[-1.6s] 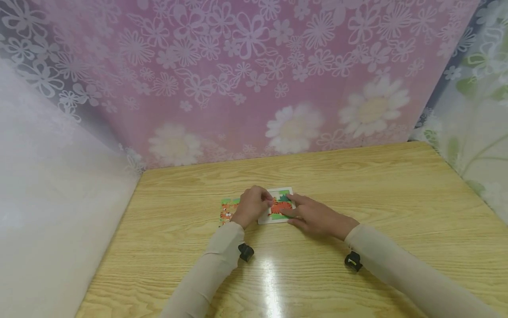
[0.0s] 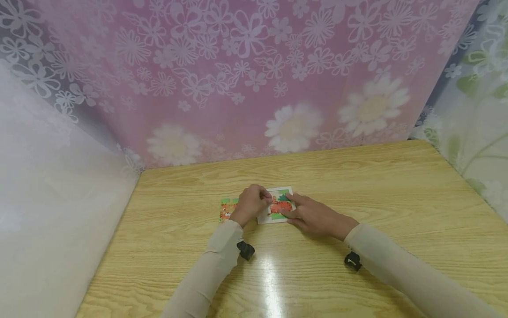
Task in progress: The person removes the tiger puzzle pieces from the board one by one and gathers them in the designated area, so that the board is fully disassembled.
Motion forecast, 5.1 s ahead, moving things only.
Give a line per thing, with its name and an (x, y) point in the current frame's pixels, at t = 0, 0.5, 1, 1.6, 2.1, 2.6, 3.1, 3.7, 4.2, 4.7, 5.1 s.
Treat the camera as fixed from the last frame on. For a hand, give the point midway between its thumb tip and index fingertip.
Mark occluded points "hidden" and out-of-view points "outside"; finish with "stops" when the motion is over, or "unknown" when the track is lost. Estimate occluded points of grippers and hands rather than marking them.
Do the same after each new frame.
orange tiger puzzle piece: (276, 206) (276, 205) (273, 204) (250, 206) (240, 212) (239, 214) stops
left hand: (278, 201) (278, 200) (274, 196) (252, 198) (242, 204) (241, 208) (242, 210) (246, 210) (270, 212) (280, 214) (280, 215)

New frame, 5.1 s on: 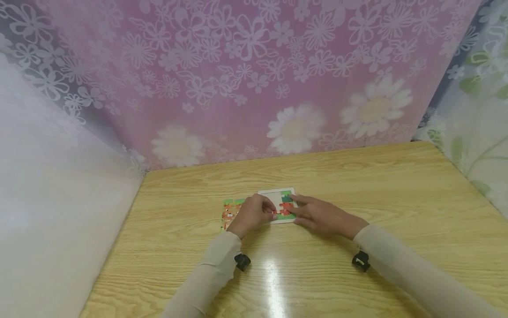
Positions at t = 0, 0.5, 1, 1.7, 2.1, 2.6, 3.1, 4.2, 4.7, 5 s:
orange and green puzzle piece: (279, 216) (279, 216) (279, 215) (277, 214) (266, 208) (249, 215) (243, 225) (243, 229) stops
left hand: (282, 215) (281, 215) (281, 214) (280, 210) (267, 205) (250, 213) (244, 222) (244, 226) (247, 226) (254, 220)

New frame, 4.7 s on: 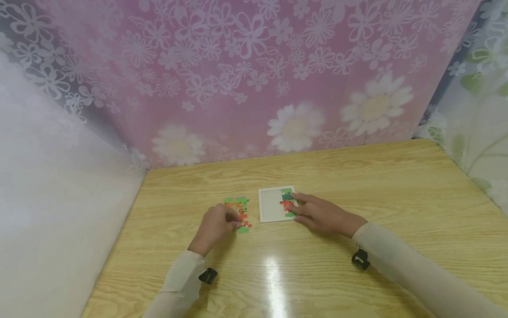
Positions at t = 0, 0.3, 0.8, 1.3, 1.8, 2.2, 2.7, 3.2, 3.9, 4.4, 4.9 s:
green and teal puzzle piece: (287, 194) (287, 194) (287, 194) (289, 195) (289, 194) (289, 193) (289, 194) (287, 193) (262, 194) (252, 199) (253, 200)
left hand: (247, 224) (254, 218) (279, 204) (290, 198) (291, 198) (291, 198) (291, 197) (288, 197) (263, 198) (255, 203) (256, 205)

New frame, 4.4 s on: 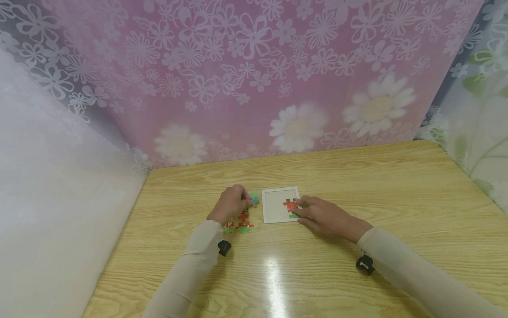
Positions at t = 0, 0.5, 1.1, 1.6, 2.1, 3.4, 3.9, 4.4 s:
orange and dark green puzzle piece: (291, 204) (291, 204) (291, 204) (291, 204) (292, 205) (291, 203) (270, 202) (258, 208)
left hand: (257, 203) (258, 205) (260, 202) (282, 201) (291, 202) (291, 198) (270, 199) (258, 204)

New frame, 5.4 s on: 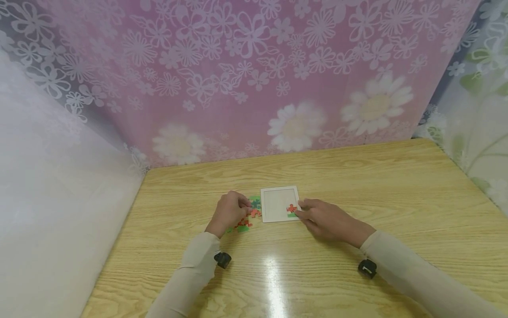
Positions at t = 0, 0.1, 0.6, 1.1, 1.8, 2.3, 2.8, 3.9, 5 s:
orange and green corner puzzle piece: (292, 212) (292, 212) (292, 212) (292, 212) (292, 211) (293, 211) (293, 211) (282, 209) (257, 222)
left hand: (258, 209) (258, 209) (258, 209) (267, 205) (295, 212) (296, 212) (296, 212) (284, 206) (261, 222)

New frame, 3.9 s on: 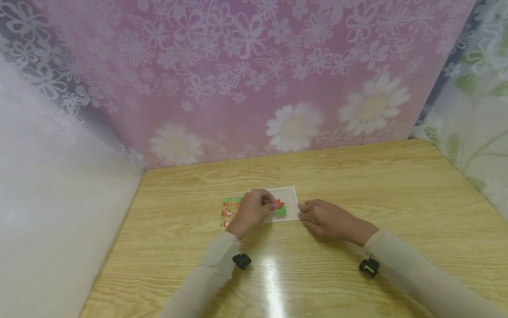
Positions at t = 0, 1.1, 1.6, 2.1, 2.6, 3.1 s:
orange and green corner puzzle piece: (280, 209) (256, 223) stops
left hand: (283, 206) (260, 223) stops

